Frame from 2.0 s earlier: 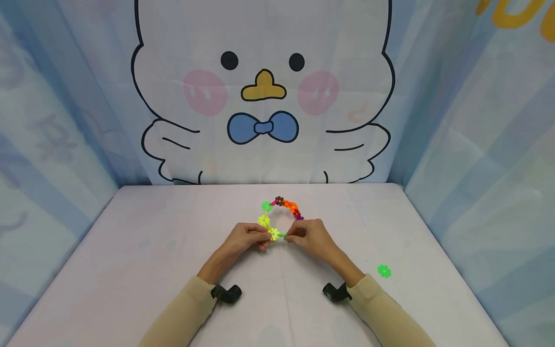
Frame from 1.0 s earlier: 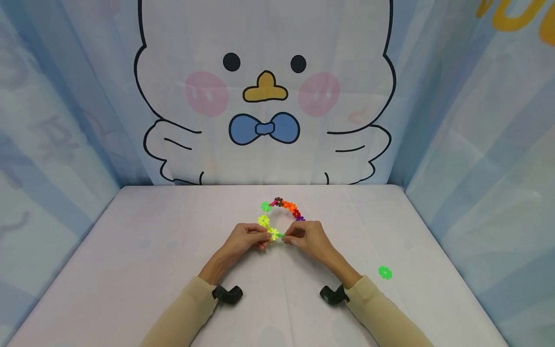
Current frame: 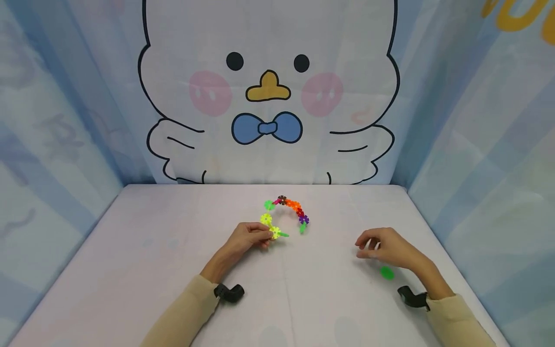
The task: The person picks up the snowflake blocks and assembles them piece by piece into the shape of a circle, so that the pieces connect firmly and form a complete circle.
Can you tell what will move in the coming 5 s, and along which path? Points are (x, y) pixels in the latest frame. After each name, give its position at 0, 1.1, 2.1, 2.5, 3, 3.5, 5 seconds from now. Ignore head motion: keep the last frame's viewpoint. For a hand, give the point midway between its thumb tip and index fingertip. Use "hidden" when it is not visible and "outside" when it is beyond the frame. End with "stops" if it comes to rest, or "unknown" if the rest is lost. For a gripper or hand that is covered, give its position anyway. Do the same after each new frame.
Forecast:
green snowflake block: (387, 273) (386, 273) (334, 252) (307, 244) (294, 239) (291, 240) (288, 240)
right hand: (357, 251) (385, 273) (338, 252) (310, 243) (298, 240) (295, 239) (291, 239)

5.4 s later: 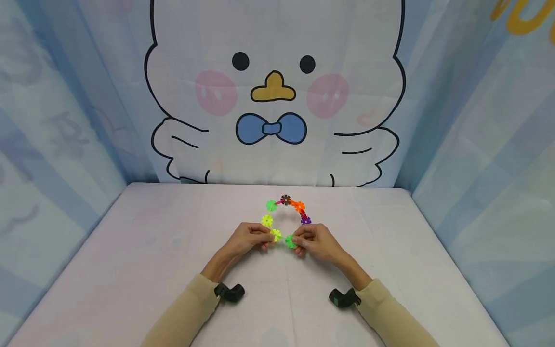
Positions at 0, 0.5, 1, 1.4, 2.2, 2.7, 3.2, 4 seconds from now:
green snowflake block: (290, 242) (284, 238) (280, 236) stops
right hand: (294, 240) (289, 237) (284, 236) (309, 216) (301, 221) (299, 223) stops

